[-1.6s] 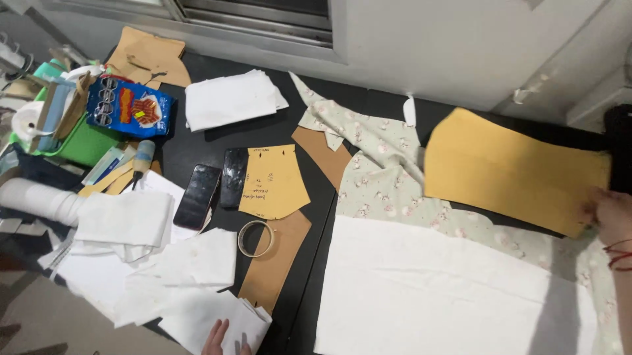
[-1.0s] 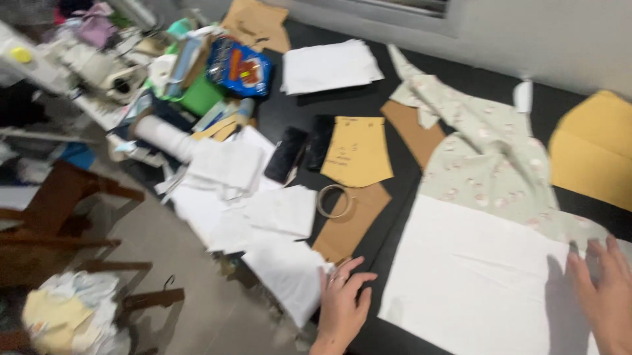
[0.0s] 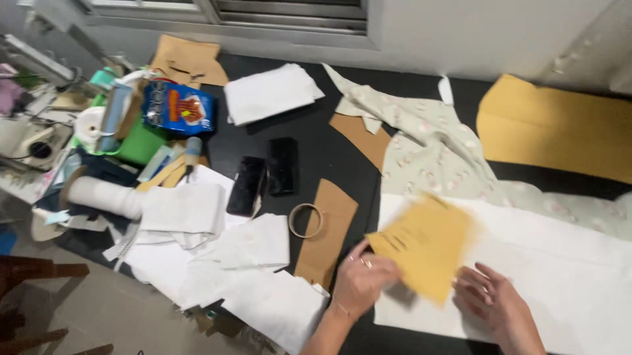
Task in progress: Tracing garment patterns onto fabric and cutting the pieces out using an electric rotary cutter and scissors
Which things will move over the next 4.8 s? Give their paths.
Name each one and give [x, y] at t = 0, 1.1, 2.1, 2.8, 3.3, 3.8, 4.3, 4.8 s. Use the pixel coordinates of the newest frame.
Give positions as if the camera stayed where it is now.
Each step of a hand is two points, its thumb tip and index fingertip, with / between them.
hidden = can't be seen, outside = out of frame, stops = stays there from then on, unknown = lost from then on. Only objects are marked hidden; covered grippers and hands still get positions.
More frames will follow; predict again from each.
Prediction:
small yellow paper pattern with writing: [425, 247] outside [623, 201] stops
pale green printed fabric with white reverse: [499, 222] [499, 222] [630, 270] [523, 277] [513, 254] [522, 259] [513, 264] [515, 287]
left hand: [379, 263]/[396, 276] [383, 276]/[378, 264] outside [394, 273]/[382, 261] [387, 284]/[381, 287] [390, 312]/[379, 318] outside/[371, 351] outside
right hand: [506, 281]/[476, 271] outside unknown

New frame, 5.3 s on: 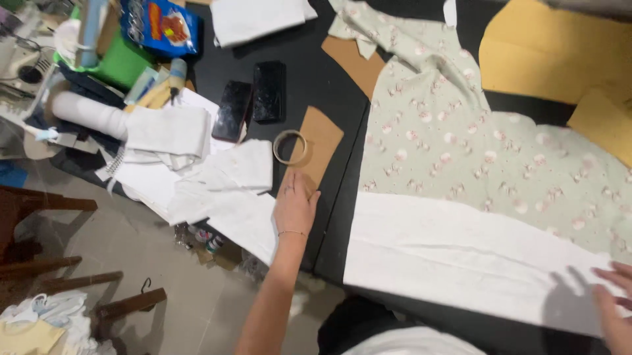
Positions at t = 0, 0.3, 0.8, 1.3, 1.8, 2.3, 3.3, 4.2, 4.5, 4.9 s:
brown paper sleeve pattern: [316, 148] [316, 153] [349, 121] [430, 251] [427, 253] [396, 236] stops
stack of white cut fabric pieces: [247, 225] [247, 225] [247, 225] [247, 225] [247, 225] [253, 229] [247, 220] [294, 225] [296, 226] [282, 228]
left hand: [316, 195]/[300, 179] [316, 195]/[305, 174] [322, 175]/[332, 158] [403, 288]/[415, 285] [381, 290]/[403, 282] [294, 249]/[297, 234] [257, 241]/[261, 237] [298, 244]/[295, 237] [246, 228]/[249, 219] [217, 228]/[219, 222]
right hand: [589, 286]/[588, 268] [511, 274]/[505, 256] [471, 252]/[463, 236] [490, 269]/[498, 250] [481, 271]/[497, 254] [393, 247]/[395, 233] [307, 241]/[305, 233] [327, 217]/[327, 210] [329, 217]/[325, 211] [323, 217]/[321, 209]

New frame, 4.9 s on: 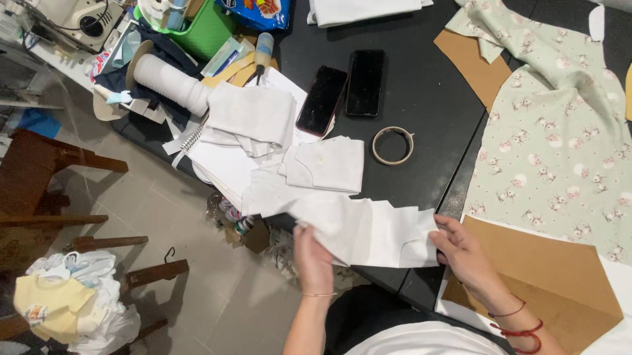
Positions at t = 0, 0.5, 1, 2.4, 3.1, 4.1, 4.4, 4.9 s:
brown paper sleeve pattern: [474, 67] [474, 67] [474, 67] [474, 67] [447, 55] [477, 159] [480, 166] [459, 165]
stack of white cut fabric pieces: [367, 232] [381, 233] [382, 232] [369, 231] stops
left hand: [314, 227]/[315, 221] [375, 226]/[361, 206] [418, 252]/[425, 239] [464, 272]/[478, 265] [462, 266]/[475, 260] [480, 220]/[494, 213] [468, 222]/[477, 202] [416, 213]/[427, 187]
right hand: [433, 232]/[426, 222] [424, 231]/[418, 219] outside [506, 176]/[517, 157] [466, 84]/[465, 85] [490, 207]/[495, 164] [483, 206]/[498, 177] [470, 205]/[459, 185]

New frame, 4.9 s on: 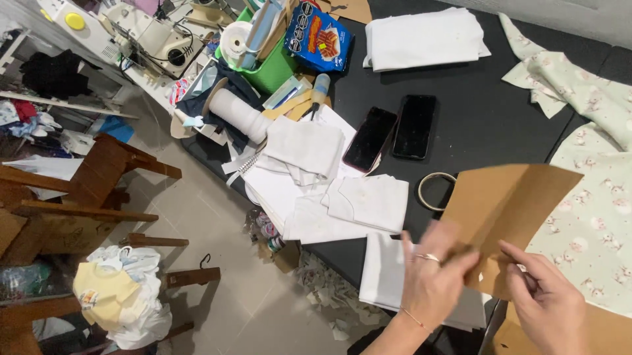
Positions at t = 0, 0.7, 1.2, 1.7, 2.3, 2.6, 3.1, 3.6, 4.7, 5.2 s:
small yellow paper pattern with writing: outside outside outside outside outside [574, 238] [557, 237] stops
brown paper sleeve pattern: [597, 333] [597, 333] [597, 333] [597, 333] outside outside outside outside hidden hidden
brown paper sleeve pattern: [504, 225] [466, 220] [524, 201] [539, 190] stops
left hand: [455, 269]/[469, 246] [434, 252]/[428, 240] [503, 259]/[508, 267] [544, 309]/[542, 295] [515, 327]/[501, 311] [547, 328]/[528, 311] outside outside outside outside
right hand: [514, 268]/[503, 247] [508, 259]/[533, 228] [578, 229]/[601, 202] outside outside outside/[606, 294] outside outside outside outside

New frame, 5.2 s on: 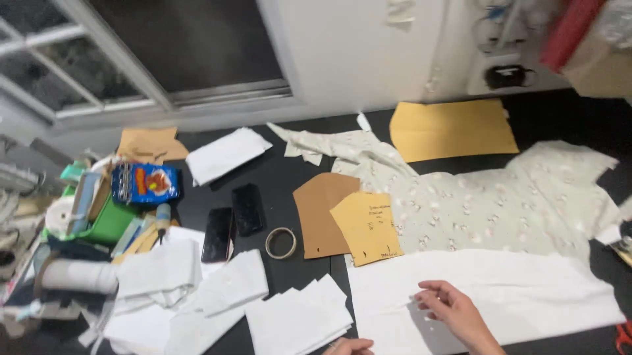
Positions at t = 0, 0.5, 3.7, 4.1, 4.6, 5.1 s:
pale green printed fabric with white reverse: [479, 237] [479, 237] [479, 237] [479, 237] [479, 237] [410, 214]
left hand: outside/[373, 343] [393, 322]/[394, 310] [364, 314]/[349, 290] [335, 301]/[326, 287] [322, 170]/[312, 168] [307, 117]/[304, 123]
right hand: [424, 296]/[418, 289] [450, 256]/[446, 253] [477, 251]/[462, 236] [453, 271]/[444, 265] [434, 172]/[432, 169] [367, 130]/[370, 126]

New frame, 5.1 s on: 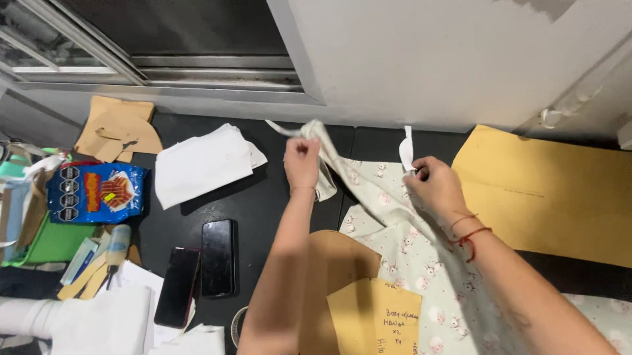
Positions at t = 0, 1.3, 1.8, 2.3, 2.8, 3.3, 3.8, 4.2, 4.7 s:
small yellow paper pattern with writing: [375, 320] [375, 320] [375, 320] [351, 351] outside [567, 269] outside [585, 299] [402, 248]
pale green printed fabric with white reverse: [444, 276] [503, 327] [515, 339] outside [508, 349] [497, 347] outside [501, 348] [515, 350]
left hand: [315, 139]/[310, 148] [353, 255]/[338, 239] [346, 213]/[343, 210] [358, 233]/[347, 216] outside outside [339, 284]/[323, 271] outside outside
right hand: [408, 177]/[414, 169] [399, 332]/[415, 303] [402, 330]/[409, 313] [384, 342]/[402, 311] outside [599, 317]/[631, 313] outside [618, 349]/outside [433, 290]/[473, 263]

